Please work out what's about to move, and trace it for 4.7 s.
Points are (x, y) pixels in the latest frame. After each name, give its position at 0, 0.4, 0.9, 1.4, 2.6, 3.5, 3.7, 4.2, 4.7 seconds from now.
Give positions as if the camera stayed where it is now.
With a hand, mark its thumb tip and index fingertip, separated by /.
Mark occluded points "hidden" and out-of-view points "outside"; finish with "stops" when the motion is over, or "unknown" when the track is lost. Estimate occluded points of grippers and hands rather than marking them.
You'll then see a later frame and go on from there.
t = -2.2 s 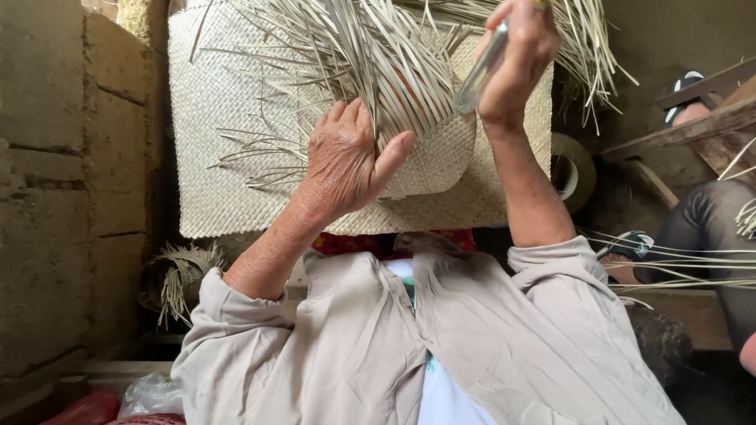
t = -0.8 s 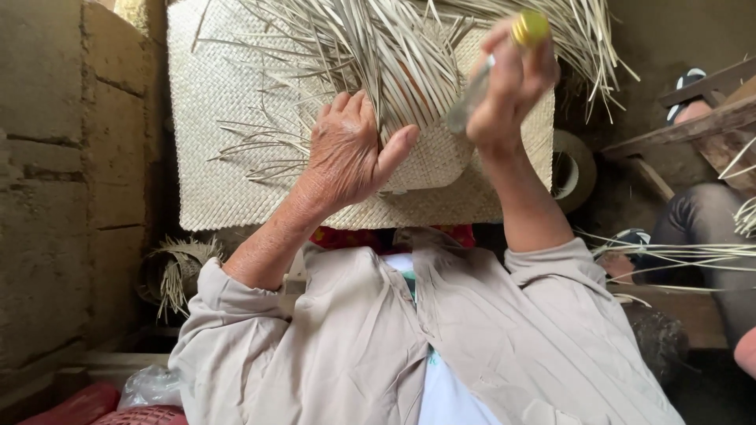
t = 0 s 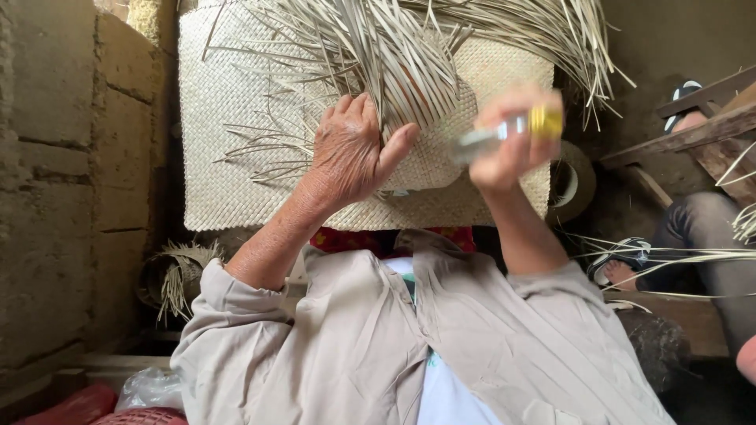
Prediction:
clear glass bottle with yellow cap: (496, 136) (469, 80) (474, 86) (478, 102) (494, 79) (502, 138) (503, 147) (483, 190) (486, 184)
left hand: (413, 129)/(374, 131) (412, 129)/(376, 131) (414, 130)/(382, 122) (416, 137)/(377, 124) (417, 130)/(376, 133) (416, 125)/(380, 124) (415, 121)/(384, 125) (417, 129)/(402, 122) (415, 134)/(389, 122)
right hand: (521, 127)/(506, 119) (499, 45)/(476, 40) (500, 57)/(482, 57) (507, 158)/(493, 136) (531, 49)/(506, 54) unknown

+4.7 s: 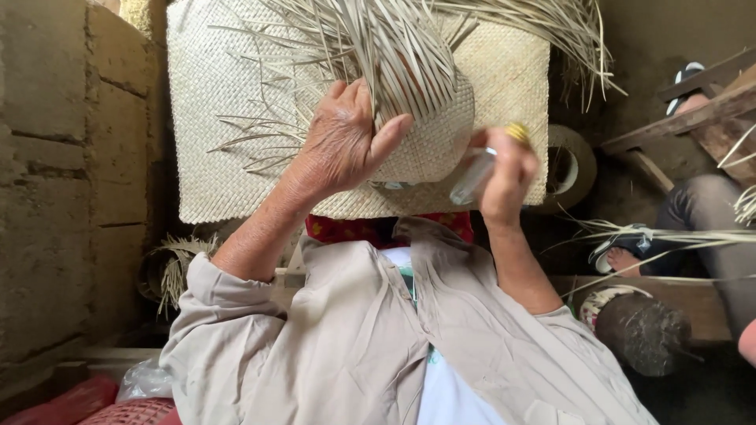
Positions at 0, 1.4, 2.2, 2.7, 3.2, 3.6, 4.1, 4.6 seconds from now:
clear glass bottle with yellow cap: (481, 170) (454, 173) (458, 109) (450, 130) (447, 115) (458, 154) (465, 165) (482, 165)
left hand: (406, 119)/(381, 108) (405, 121)/(382, 91) (407, 118)/(380, 106) (406, 117)/(380, 103) (409, 117)/(378, 114) (406, 119)/(384, 95) (409, 118)/(381, 99) (409, 119)/(382, 78)
right hand: (505, 141)/(496, 154) (471, 179)/(464, 153) (484, 108)/(465, 100) (475, 135)/(459, 115) (474, 113)/(454, 94) (480, 161)/(466, 138) (485, 168)/(473, 145) (505, 167)/(489, 143)

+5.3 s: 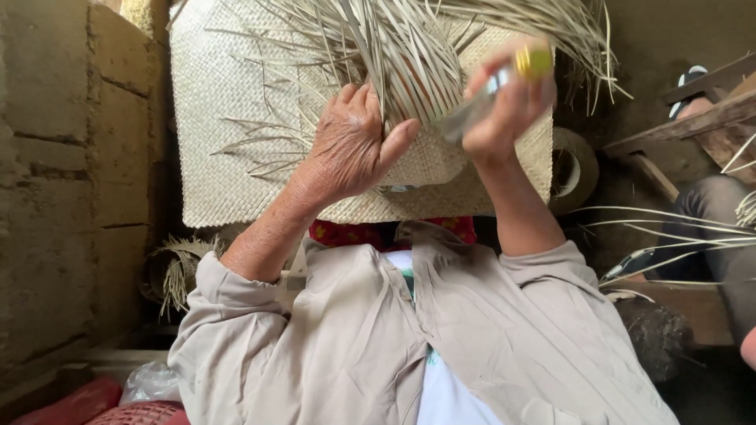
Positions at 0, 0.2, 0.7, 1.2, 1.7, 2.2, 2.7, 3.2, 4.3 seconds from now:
clear glass bottle with yellow cap: (482, 97) (500, 104) (496, 90) (503, 72) (504, 70) (487, 71) (477, 63) (476, 82) (458, 98)
left hand: (420, 128)/(381, 113) (418, 127)/(380, 113) (412, 121)/(389, 109) (412, 121)/(389, 107) (412, 119)/(385, 115) (412, 121)/(391, 104) (414, 120)/(387, 95) (415, 117)/(389, 81) (414, 114)/(389, 81)
right hand: (516, 104)/(488, 87) (523, 94)/(495, 80) (536, 72)/(505, 73) (550, 45)/(520, 44) (545, 44)/(525, 46) (530, 47)/(517, 30) (517, 32)/(500, 16) (508, 66)/(485, 69) (488, 93)/(466, 87)

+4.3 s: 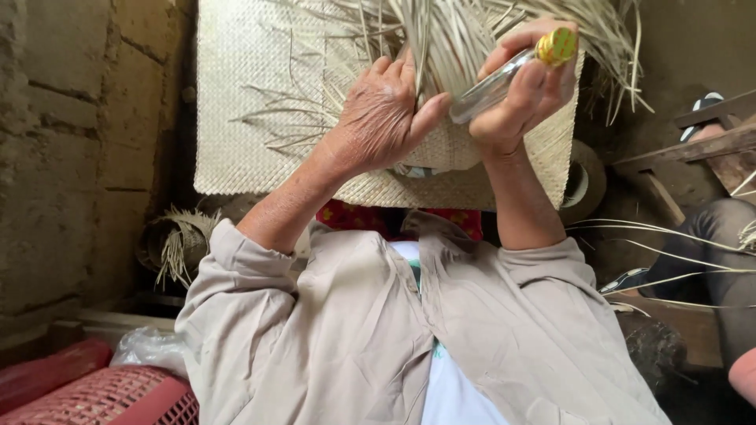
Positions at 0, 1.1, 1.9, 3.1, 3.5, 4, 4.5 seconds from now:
clear glass bottle with yellow cap: (499, 83) (529, 70) (518, 154) (526, 158) (488, 152) (487, 160) (498, 146)
partly woven straw basket: (437, 102) (448, 96) (451, 99) (448, 99) (451, 99) stops
left hand: (448, 98)/(424, 64) (449, 98)/(428, 80) (419, 177)/(409, 70) (429, 83)/(420, 82) (444, 85)/(418, 89) (426, 83)/(408, 68) (409, 88)/(416, 78)
right hand: (531, 79)/(506, 73) (568, 55)/(546, 44) (550, 105)/(525, 114) (533, 117)/(519, 132) (480, 130)/(477, 137) (489, 130)/(482, 142) (522, 100)/(498, 129)

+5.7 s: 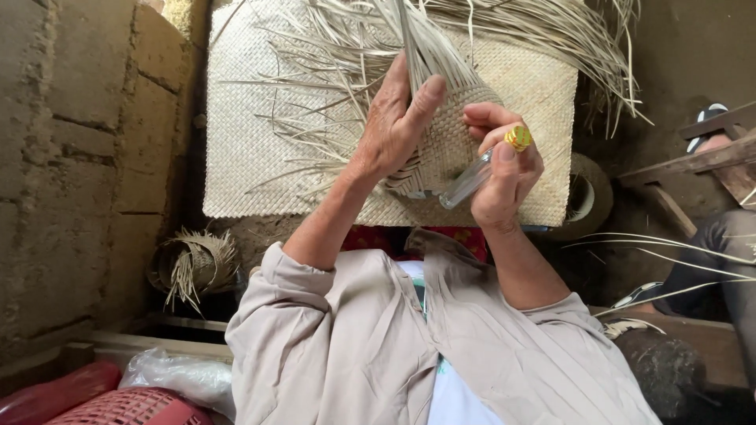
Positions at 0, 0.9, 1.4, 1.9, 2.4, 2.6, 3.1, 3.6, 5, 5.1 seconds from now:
clear glass bottle with yellow cap: (477, 175) (499, 126) (473, 89) (471, 124) (472, 147) (476, 128) (466, 147) (461, 136) (483, 136) (486, 190)
left hand: (439, 88)/(440, 55) (422, 95)/(428, 52) stops
right hand: (506, 144)/(479, 156) (529, 119)/(504, 109) (510, 69)/(490, 69) (496, 115)/(480, 111) (487, 151)/(478, 138) (505, 128)/(484, 114) (489, 150)/(472, 129) (488, 129)/(474, 120) (491, 124)/(497, 111) (513, 185)/(495, 162)

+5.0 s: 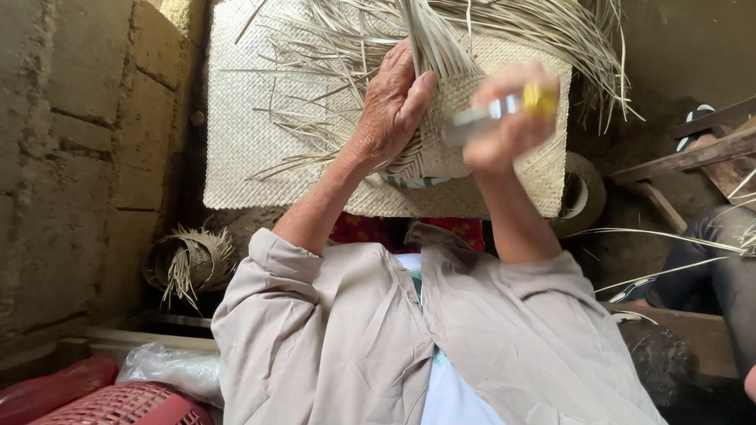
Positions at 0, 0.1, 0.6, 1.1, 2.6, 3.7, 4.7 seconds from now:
clear glass bottle with yellow cap: (488, 116) (489, 172) (489, 126) (462, 98) (483, 153) (499, 152) (512, 141)
right hand: (496, 104)/(503, 90) (516, 165)/(498, 145) (502, 122)/(481, 115) (478, 109)/(459, 89) (494, 153)/(485, 137) (514, 151)/(495, 137) (536, 131)/(512, 122)

